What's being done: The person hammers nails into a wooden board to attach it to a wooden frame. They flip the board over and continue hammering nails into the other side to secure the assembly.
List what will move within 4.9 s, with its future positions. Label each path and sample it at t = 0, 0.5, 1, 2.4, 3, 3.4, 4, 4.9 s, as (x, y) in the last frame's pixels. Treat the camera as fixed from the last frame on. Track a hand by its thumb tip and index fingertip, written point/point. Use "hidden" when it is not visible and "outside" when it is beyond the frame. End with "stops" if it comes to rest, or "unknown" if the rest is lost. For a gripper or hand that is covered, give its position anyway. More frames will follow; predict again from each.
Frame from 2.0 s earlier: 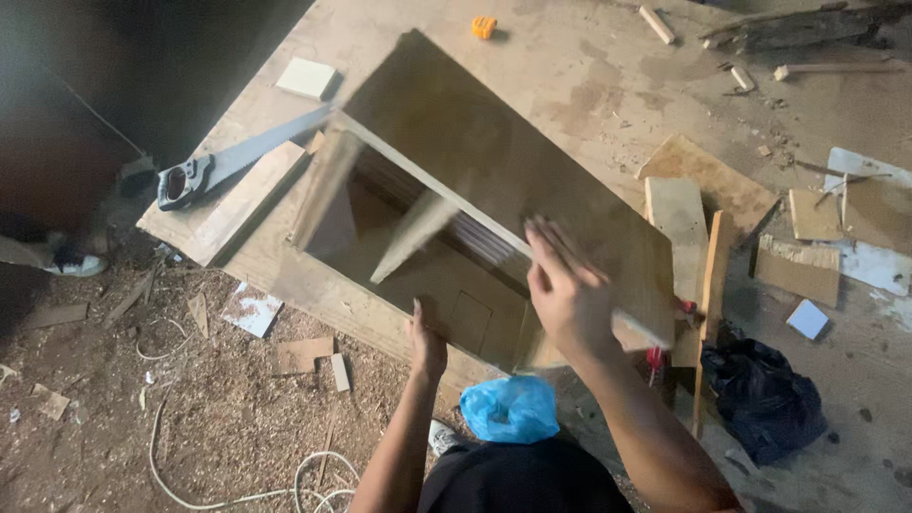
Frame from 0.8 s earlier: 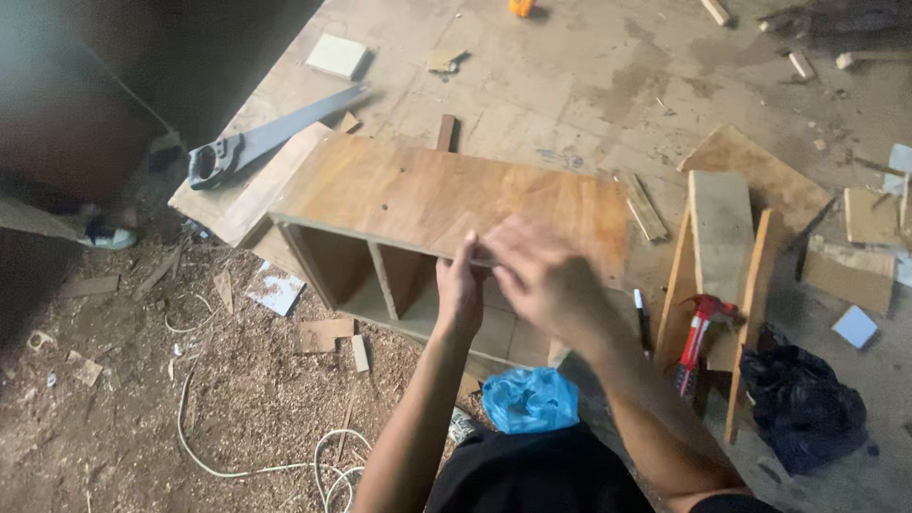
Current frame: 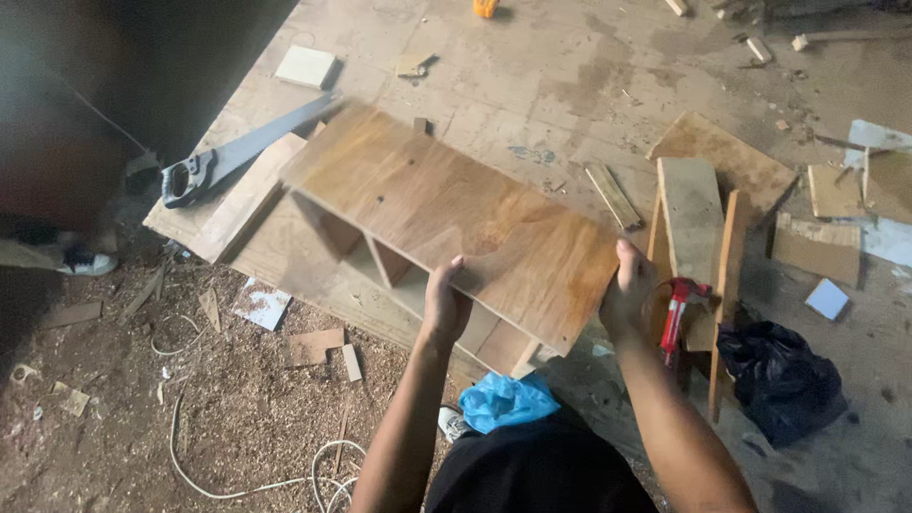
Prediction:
plywood shelf box: (453, 235) (532, 207) (524, 205) (521, 200) (516, 192) (521, 197) (516, 194) (519, 186)
red claw hammer: (673, 325) (673, 325) (673, 325) (664, 320) (665, 316) (697, 324) (671, 364) (668, 359)
left hand: (455, 261)/(468, 258) (494, 220)/(514, 223) (487, 267)/(456, 226) (496, 305)/(425, 302) (487, 306)/(432, 316) (494, 312)/(459, 303) (497, 311)/(462, 304) (490, 308)/(460, 300)
right hand: (623, 246)/(604, 255) (659, 310)/(644, 307) (626, 315)/(621, 287) (619, 337)/(653, 314) (657, 325)/(659, 324) (696, 349)/(679, 331) (680, 383)/(686, 347) (673, 382)/(678, 349)

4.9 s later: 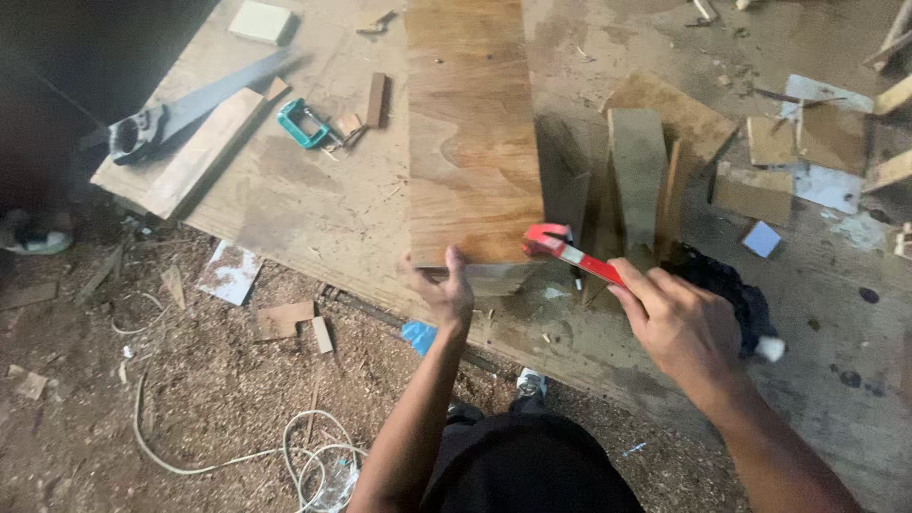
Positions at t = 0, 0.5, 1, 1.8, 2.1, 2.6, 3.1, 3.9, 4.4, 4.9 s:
plywood shelf box: (472, 128) (467, 128) (470, 125) (462, 125) (471, 125) (477, 131) (478, 126) (477, 127) (462, 139) (441, 150)
red claw hammer: (606, 271) (603, 268) (523, 264) (579, 235) (608, 266) (626, 260) (605, 264) (590, 258) (578, 249) (539, 235)
left hand: (449, 249)/(420, 245) (446, 246)/(423, 240) (474, 276)/(420, 243) (461, 271)/(405, 249) (493, 264)/(482, 246) (488, 264)/(481, 246) (493, 262)/(484, 247) (482, 264)/(476, 250) (513, 300)/(464, 231) (425, 262)/(407, 220)
right hand: (612, 295)/(616, 264) (610, 288)/(615, 259) (523, 280)/(524, 247) (588, 260)/(594, 232) (614, 287)/(619, 260) (623, 277)/(633, 247) (605, 278)/(613, 253) (593, 275)/(594, 262) (561, 261)/(562, 268) (526, 247)/(525, 249)

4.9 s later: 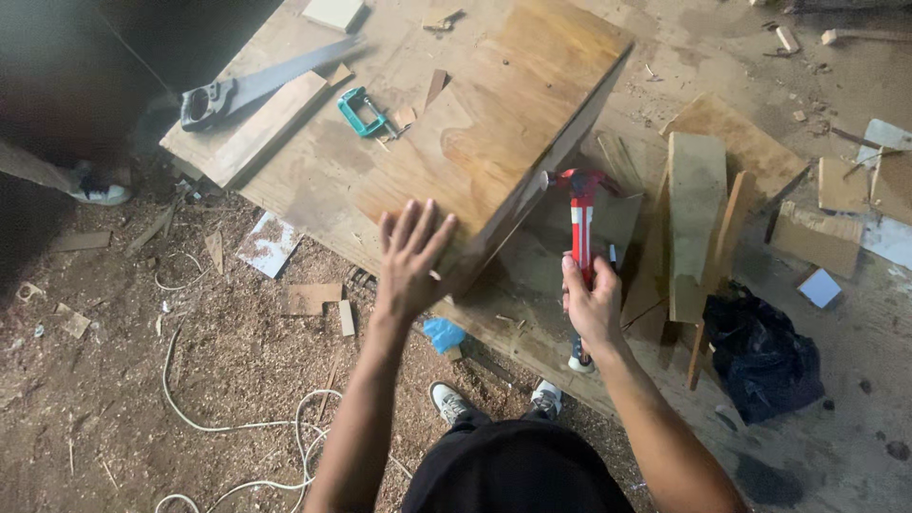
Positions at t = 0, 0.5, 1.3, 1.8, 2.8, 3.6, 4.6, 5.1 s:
plywood shelf box: (496, 150) (486, 143) (487, 143) (485, 150) (485, 150) (485, 150) (485, 150) (490, 121)
red claw hammer: (581, 249) (572, 252) (574, 257) (595, 271) (704, 363) (691, 366) (454, 304) (361, 276)
small metal nail: hidden hidden hidden hidden hidden (752, 369) (485, 290) (384, 249)
left hand: (462, 258)/(451, 214) (443, 225)/(431, 186) (487, 189)/(491, 149) (567, 253)/(564, 224) (718, 358)/(713, 362) (705, 355)/(701, 361) (481, 302)/(480, 295) (381, 261)/(387, 260)
right hand: (566, 260)/(564, 261) (560, 263)/(557, 261) (565, 270)/(570, 281) (587, 286)/(585, 289) (734, 381)/(729, 383) (761, 381)/(766, 383) (481, 291)/(496, 270) (379, 253)/(409, 205)

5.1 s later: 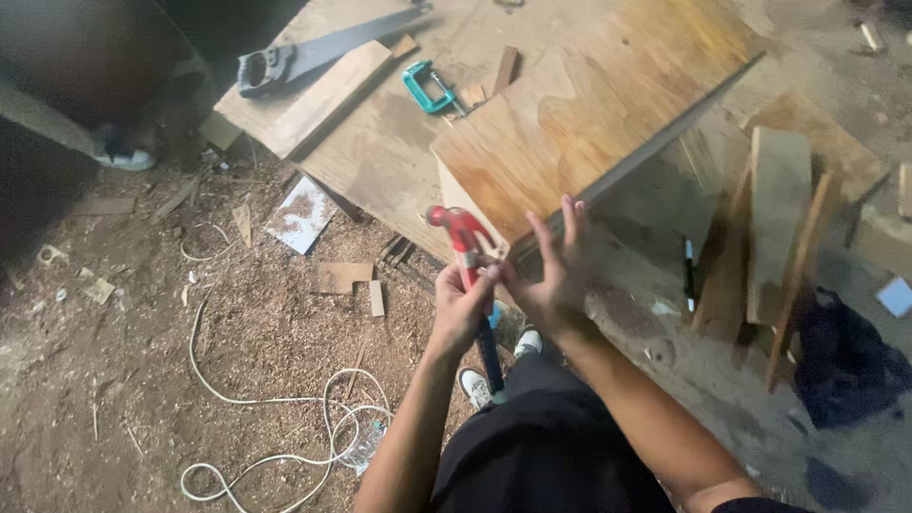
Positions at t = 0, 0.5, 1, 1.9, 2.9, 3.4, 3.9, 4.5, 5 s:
plywood shelf box: (598, 121) (618, 129) (621, 142) (648, 142) stops
red claw hammer: (472, 285) (475, 247) (529, 281) (590, 290) (715, 281) (729, 306) (712, 310) (704, 312) (727, 320)
small metal nail: (502, 258) (493, 217) (567, 262) hidden hidden (608, 234) (607, 241) (609, 247) (658, 264)
left hand: (496, 270)/(498, 268) (493, 224)/(494, 221) (558, 270)/(555, 276) (593, 301)/(604, 290) (612, 316)/(626, 318) (593, 248)/(607, 226) (605, 250)/(601, 242) (606, 255)/(604, 247) (658, 271)/(656, 262)
right hand: (500, 263)/(538, 214) (546, 281)/(566, 230) (637, 296)/(665, 257) (575, 285)/(608, 262) (774, 260)/(748, 234) (734, 273)/(709, 265) (717, 276)/(696, 270) (706, 281)/(687, 272) (728, 301)/(715, 298)

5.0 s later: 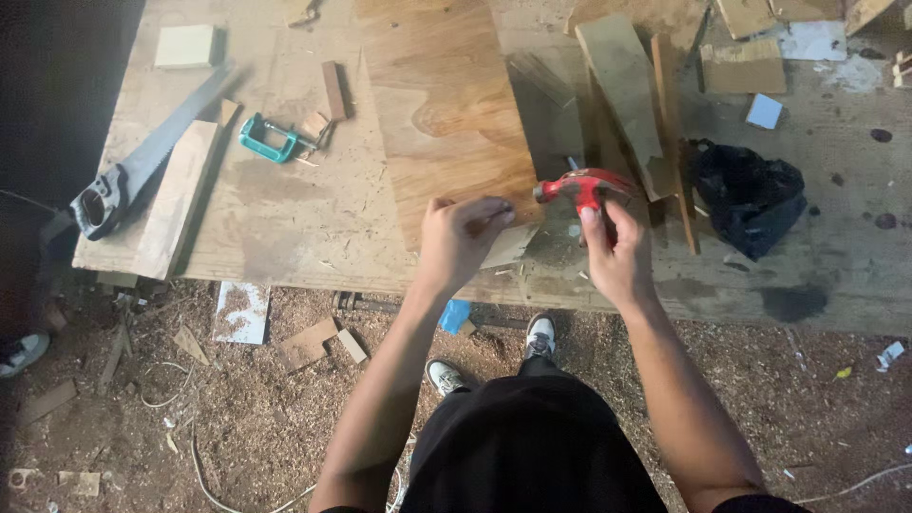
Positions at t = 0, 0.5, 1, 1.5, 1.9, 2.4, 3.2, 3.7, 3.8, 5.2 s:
red claw hammer: (596, 228) (603, 230) (601, 233) (599, 230) (599, 224) (600, 225) (581, 222) (574, 221) (574, 222) (578, 213)
small metal nail: (509, 209) (518, 200) (517, 202) (515, 201) (501, 204) (497, 205) (462, 211) (471, 209) stops
left hand: (511, 215)/(506, 208) (516, 207)/(513, 200) (516, 208)/(512, 200) (514, 207)/(512, 199) (502, 210)/(501, 203) (493, 211)/(494, 204) (461, 218)/(460, 206) (466, 217)/(467, 207) stops
right hand: (586, 211)/(579, 212) (591, 217)/(587, 223) (590, 218)/(584, 224) (589, 217)/(584, 224) (589, 214)/(581, 219) (589, 215)/(580, 218) (571, 211)/(562, 216) (562, 211)/(554, 214) (561, 212)/(553, 215) (521, 194)/(527, 173)

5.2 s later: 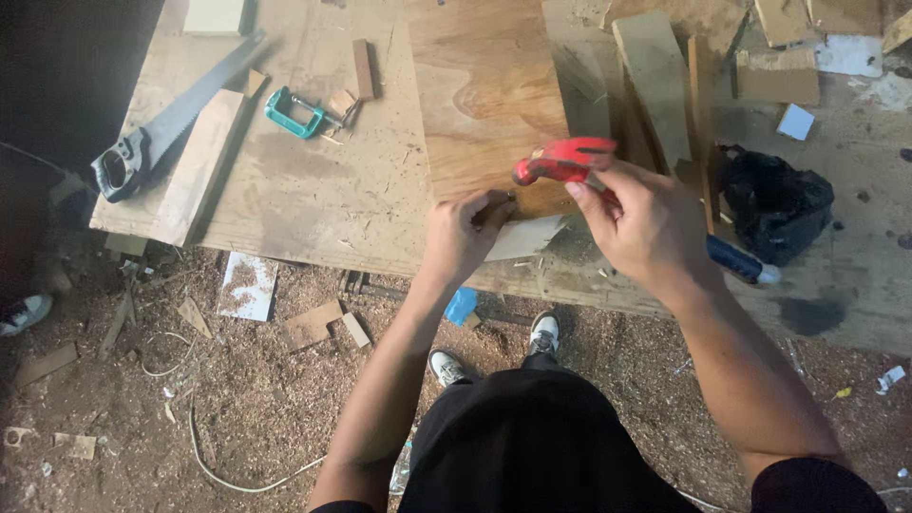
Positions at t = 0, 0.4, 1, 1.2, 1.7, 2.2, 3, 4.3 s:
red claw hammer: (627, 207) (620, 207) (614, 203) (635, 217) (627, 209) (632, 209) (629, 185) (624, 226)
left hand: (508, 206)/(507, 196) (506, 205)/(506, 195) (507, 209)/(508, 197) (508, 209)/(508, 200) (511, 209)/(509, 199) (510, 213)/(497, 159) (508, 210)/(498, 189) (508, 222)/(503, 211)
right hand: (569, 183)/(576, 163) (555, 188)/(557, 166) (554, 188)/(557, 163) (550, 198)/(563, 184) (564, 186)/(572, 171) (562, 190)/(582, 171) (630, 204)/(640, 189) (631, 238)/(647, 227)

